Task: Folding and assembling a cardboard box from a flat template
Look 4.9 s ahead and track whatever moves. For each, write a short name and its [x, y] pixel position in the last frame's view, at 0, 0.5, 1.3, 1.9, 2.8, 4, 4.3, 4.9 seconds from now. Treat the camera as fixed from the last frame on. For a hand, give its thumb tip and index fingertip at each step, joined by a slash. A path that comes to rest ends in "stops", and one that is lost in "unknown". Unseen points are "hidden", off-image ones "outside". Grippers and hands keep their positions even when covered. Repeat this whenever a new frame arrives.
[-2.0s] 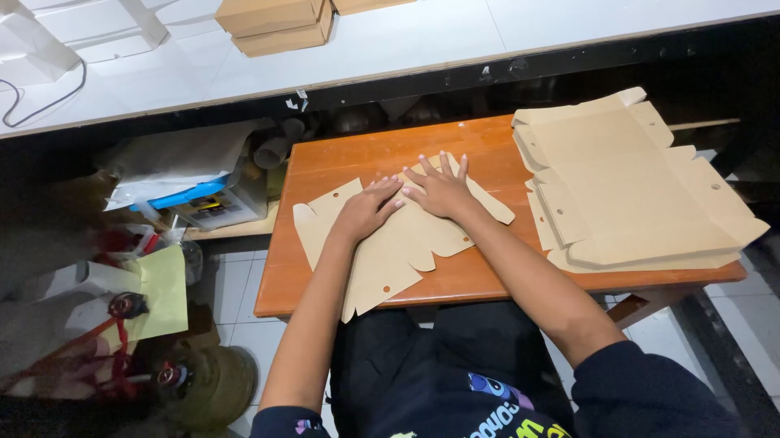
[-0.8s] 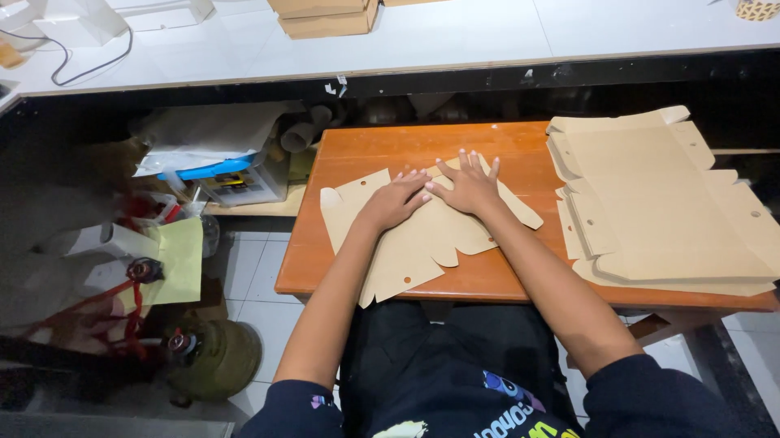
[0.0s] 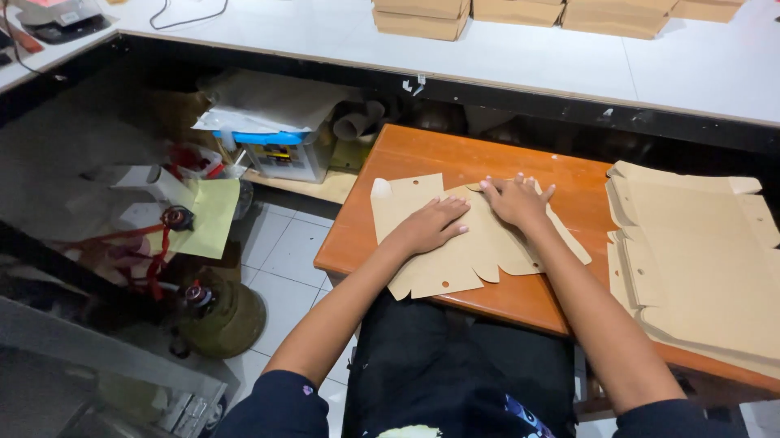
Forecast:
brown die-cut cardboard box template: [475, 234] [477, 235] [477, 237] [478, 236] [490, 225] [484, 229] stops
left hand: [469, 226]/[471, 206] [432, 194]/[433, 172] [429, 196]/[426, 180] [429, 196]/[426, 178] [432, 194]/[439, 188] [448, 202]/[445, 184] [418, 213]/[421, 197] [449, 200]/[451, 185]
right hand: [483, 181]/[486, 180] [468, 188]/[481, 172] [453, 193]/[461, 180] [455, 192]/[456, 196] [458, 192]/[463, 178] [447, 205]/[449, 187] [449, 200]/[449, 186] [456, 203]/[453, 187]

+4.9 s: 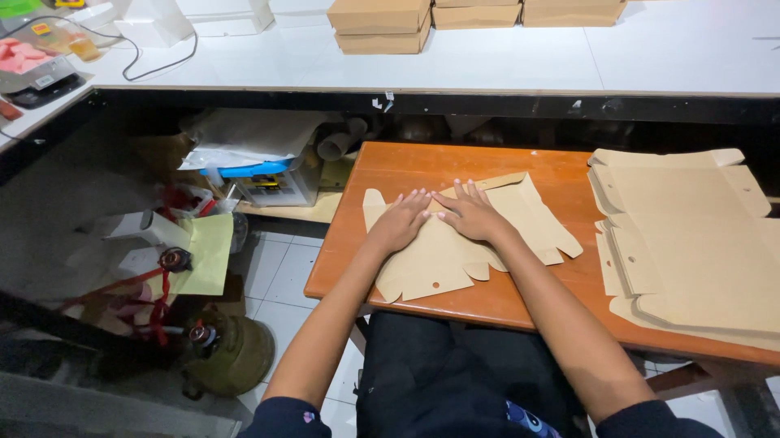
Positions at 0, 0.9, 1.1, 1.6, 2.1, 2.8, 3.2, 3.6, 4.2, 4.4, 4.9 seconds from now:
left hand: [430, 211]/[431, 196] [447, 204]/[453, 191] [447, 204]/[454, 192] [465, 207]/[466, 189] [435, 204]/[456, 186] [398, 217]/[377, 190] [390, 222]/[393, 205] [396, 227]/[413, 208] [461, 221]/[455, 195] [449, 216]/[452, 199] [396, 220]/[388, 191]
right hand: [437, 214]/[433, 197] [479, 188]/[487, 177] [488, 187]/[501, 177] [465, 197]/[475, 182] [461, 195]/[476, 179] [460, 196]/[475, 180] [460, 195]/[474, 178] [461, 197]/[473, 178] [457, 197]/[464, 179] [458, 201]/[464, 181] [446, 192]/[441, 175]

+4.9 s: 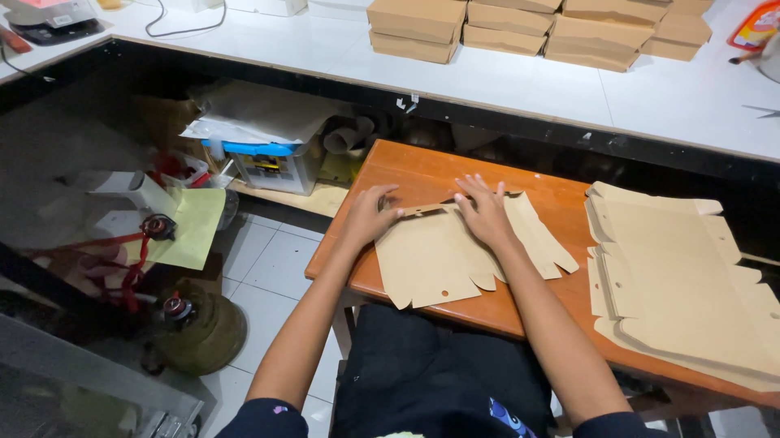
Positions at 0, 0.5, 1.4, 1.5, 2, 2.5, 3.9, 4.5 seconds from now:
brown die-cut cardboard box template: [469, 248] [474, 246] [432, 242] [434, 242] [432, 240] [428, 241] [454, 267] [459, 252]
left hand: [403, 215]/[399, 187] [400, 229]/[403, 211] [403, 253]/[372, 223] [407, 259]/[374, 229] [357, 269]/[350, 258] [348, 297]/[337, 255] [481, 336]/[478, 324] [399, 203]/[399, 189]
right hand: [456, 196]/[453, 180] [431, 221]/[424, 216] [456, 196]/[450, 183] [466, 195]/[461, 180] [452, 302]/[448, 262] [500, 312]/[491, 303] [531, 273]/[523, 261] [517, 219]/[508, 201]

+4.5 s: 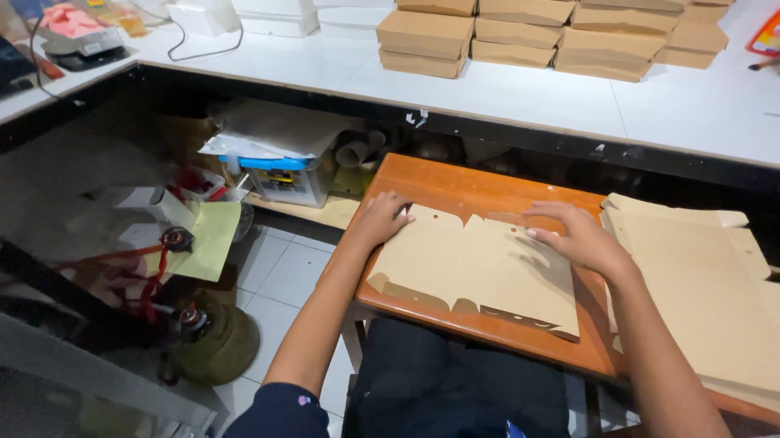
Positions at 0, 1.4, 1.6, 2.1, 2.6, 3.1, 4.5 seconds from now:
brown die-cut cardboard box template: [474, 266] [492, 242] [495, 243] [497, 243] [496, 240] [496, 238] [495, 254]
left hand: [412, 218]/[412, 204] [415, 231]/[416, 192] [413, 234]/[413, 197] [415, 217]/[417, 200] [410, 227]/[410, 198] [412, 226]/[417, 202] [437, 249]/[441, 227]
right hand: [533, 234]/[523, 215] [420, 229]/[405, 213] [421, 234]/[407, 227] [429, 242]/[412, 232] [427, 247]/[412, 233] [444, 210]/[435, 187] [473, 237]/[456, 220]

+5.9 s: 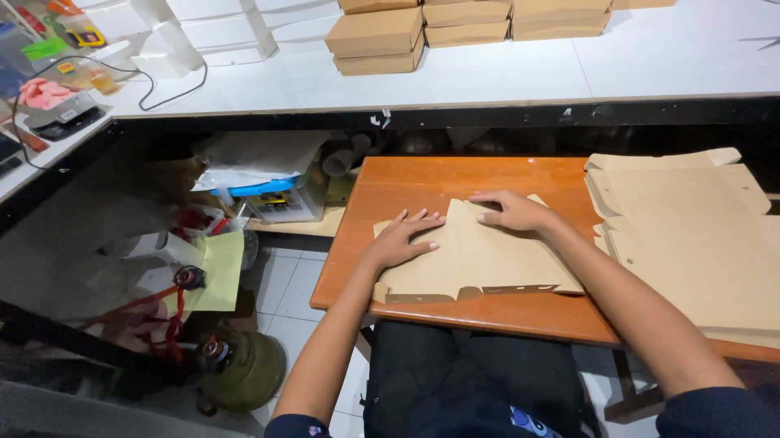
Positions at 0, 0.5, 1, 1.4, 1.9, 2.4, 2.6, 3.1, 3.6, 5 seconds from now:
left hand: [440, 246]/[445, 223] [435, 231]/[447, 215] [425, 223]/[432, 204] [422, 226]/[449, 215] [463, 237]/[456, 213] [466, 235]/[459, 211] [461, 238]/[463, 214] [469, 238]/[470, 215] [471, 243]/[473, 216] [470, 241]/[479, 222]
right hand: [480, 219]/[470, 200] [474, 226]/[470, 205] [476, 234]/[463, 218] [472, 239]/[462, 228] [470, 237]/[462, 226] [482, 221]/[490, 194] [476, 225]/[469, 211] [482, 223]/[475, 218] [507, 200]/[505, 194] [495, 225]/[481, 215]

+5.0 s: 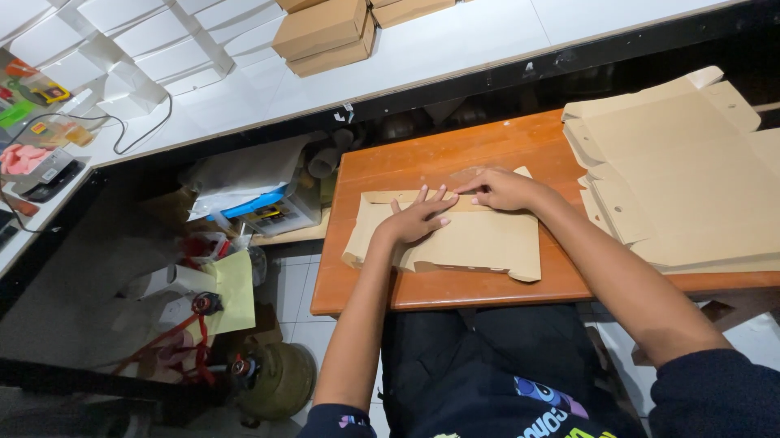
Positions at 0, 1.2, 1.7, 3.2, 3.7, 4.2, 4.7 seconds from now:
brown die-cut cardboard box template: [444, 230] [433, 235] [435, 232] [433, 251] [426, 256] [417, 249] [418, 250]
left hand: [450, 221]/[458, 199] [434, 223]/[441, 200] [428, 249]/[420, 214] [430, 251]/[418, 229] [429, 252]/[423, 230] stops
right hand: [473, 200]/[458, 192] [513, 186]/[509, 177] [513, 202]/[511, 184] [506, 228]/[494, 215] [501, 273]/[482, 238] [477, 311]/[468, 265] [445, 278]/[441, 239]

